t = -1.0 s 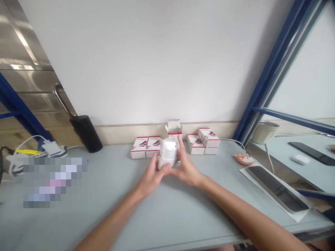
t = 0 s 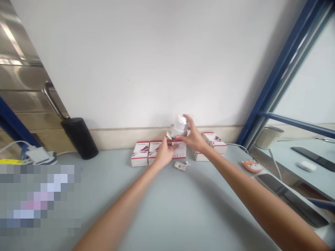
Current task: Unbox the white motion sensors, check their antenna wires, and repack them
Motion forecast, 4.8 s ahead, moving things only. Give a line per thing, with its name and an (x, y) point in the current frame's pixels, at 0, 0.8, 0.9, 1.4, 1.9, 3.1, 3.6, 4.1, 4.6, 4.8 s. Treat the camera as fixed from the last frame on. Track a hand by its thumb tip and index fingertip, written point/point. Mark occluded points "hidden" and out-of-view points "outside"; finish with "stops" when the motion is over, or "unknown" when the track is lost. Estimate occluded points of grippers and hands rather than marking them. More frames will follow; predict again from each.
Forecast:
white motion sensor in plastic wrap: (180, 126) (173, 146) (172, 149) (167, 167) hidden hidden hidden hidden hidden hidden
red and white detector box: (178, 148) (178, 143) (175, 141) (162, 164) (173, 176) (175, 175) (169, 174) (174, 183) (180, 185) (174, 177)
small white mounting plate: (180, 166) (180, 166) (180, 166) (187, 153) (178, 179) (178, 183) (170, 179) (174, 181) (179, 183) (180, 184)
small white bracket joint: (187, 163) (187, 163) hidden hidden hidden hidden (193, 166) (185, 185) (185, 189) (186, 183)
left hand: (178, 144)/(173, 135) (176, 146)/(169, 129) (175, 143)/(165, 128) (160, 180)/(151, 159) (169, 194)/(168, 171) (162, 195)/(177, 183) (161, 189)/(169, 178) (166, 196)/(181, 190) (168, 199)/(187, 198) (165, 196)/(179, 187)
right hand: (177, 137)/(183, 115) (190, 146)/(187, 138) (185, 158)/(182, 156) (187, 157)/(187, 156) (177, 179)/(179, 180) (193, 165)/(187, 153) (190, 167)/(190, 169) (186, 189)/(188, 187) (190, 189)/(192, 181) (190, 194)/(190, 184)

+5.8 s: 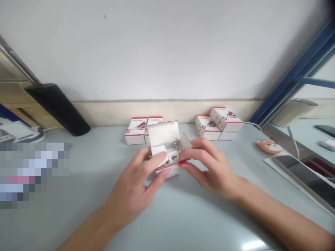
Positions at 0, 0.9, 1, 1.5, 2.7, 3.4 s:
red and white detector box: (168, 159) (174, 168) (176, 169) (175, 170) (135, 125) (130, 120)
left hand: (158, 170)/(167, 155) (165, 177)/(174, 162) (166, 178)/(174, 162) (165, 179)/(173, 164) (129, 140)/(127, 132) (127, 140)/(124, 130)
right hand: (183, 164)/(178, 157) (187, 170)/(185, 156) (190, 170)/(183, 165) (193, 174)/(186, 176) (138, 143)/(126, 141) (126, 135)/(117, 129)

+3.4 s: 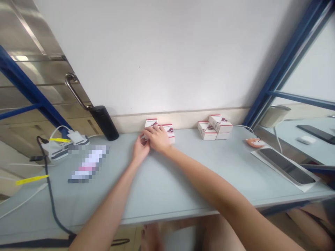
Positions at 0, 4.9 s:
red and white detector box: (220, 123) (200, 122)
left hand: (150, 141)/(147, 134) (183, 144)/(179, 136)
right hand: (150, 137)/(144, 133) (211, 122)/(203, 124)

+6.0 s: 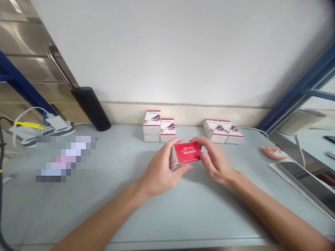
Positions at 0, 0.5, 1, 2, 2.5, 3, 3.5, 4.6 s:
red and white detector box: (186, 155) (187, 158) (196, 162) (186, 164) (183, 159) (183, 158) (180, 151) (188, 163)
white motion sensor with antenna: hidden hidden hidden hidden (178, 148) (181, 144) hidden (219, 129)
left hand: (190, 168)/(181, 141) (191, 172)/(178, 136) (191, 174)/(206, 172) (188, 165)/(190, 156) (183, 161)/(174, 145) (180, 159)/(170, 144) (177, 157)/(185, 156) (176, 158)/(191, 144)
right hand: (198, 153)/(191, 146) (200, 155)/(194, 149) (224, 136)/(214, 161) (197, 160)/(185, 153) (199, 149)/(200, 149) (200, 146)/(193, 141) (193, 148)/(186, 141) (232, 122)/(230, 126)

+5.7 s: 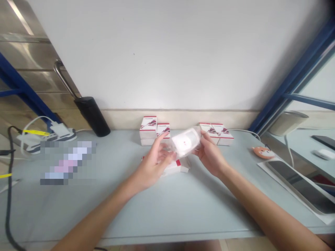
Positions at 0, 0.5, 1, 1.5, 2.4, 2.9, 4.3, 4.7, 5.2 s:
white motion sensor with antenna: (185, 142) (171, 148) (173, 153) (156, 140) (173, 159) (179, 167) (181, 177) stops
clear plastic bag: (184, 142) (173, 147) (187, 141) (184, 139) (182, 143) stops
left hand: (173, 153)/(168, 134) (163, 141)/(172, 139) (166, 146)/(177, 145) (152, 137)/(160, 130) (167, 152)/(179, 144) (174, 157)/(189, 157) (177, 167)/(191, 161) stops
right hand: (195, 138)/(194, 134) (188, 142)/(187, 144) (200, 130)/(199, 134) (189, 147)/(187, 143) (185, 142)/(181, 152) (206, 127)/(203, 132) (231, 122)/(225, 128) (229, 122)/(223, 126) (230, 121)/(230, 125)

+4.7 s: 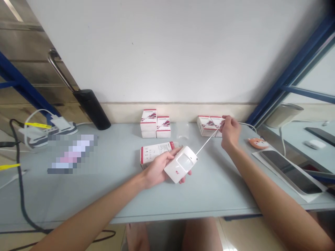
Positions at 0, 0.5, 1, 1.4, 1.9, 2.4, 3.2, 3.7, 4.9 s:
white motion sensor with antenna: (181, 165) (181, 164) (181, 164) (180, 165) (178, 160) (171, 153) (179, 159) (180, 160) (177, 161)
left hand: (176, 156)/(189, 151) (176, 155)/(188, 149) (177, 155)/(188, 149) (176, 156)/(188, 151) (172, 151)/(184, 149) (165, 140)/(179, 145) (178, 149)/(186, 149) (180, 150)/(187, 156) (176, 148)/(185, 157)
right hand: (227, 114)/(221, 118) (228, 113)/(228, 116) (230, 114)/(231, 117) (231, 113)/(231, 117) (217, 117)/(215, 119) (186, 137)/(183, 141) (214, 120)/(219, 123) (232, 113)/(236, 116) (226, 114)/(228, 120)

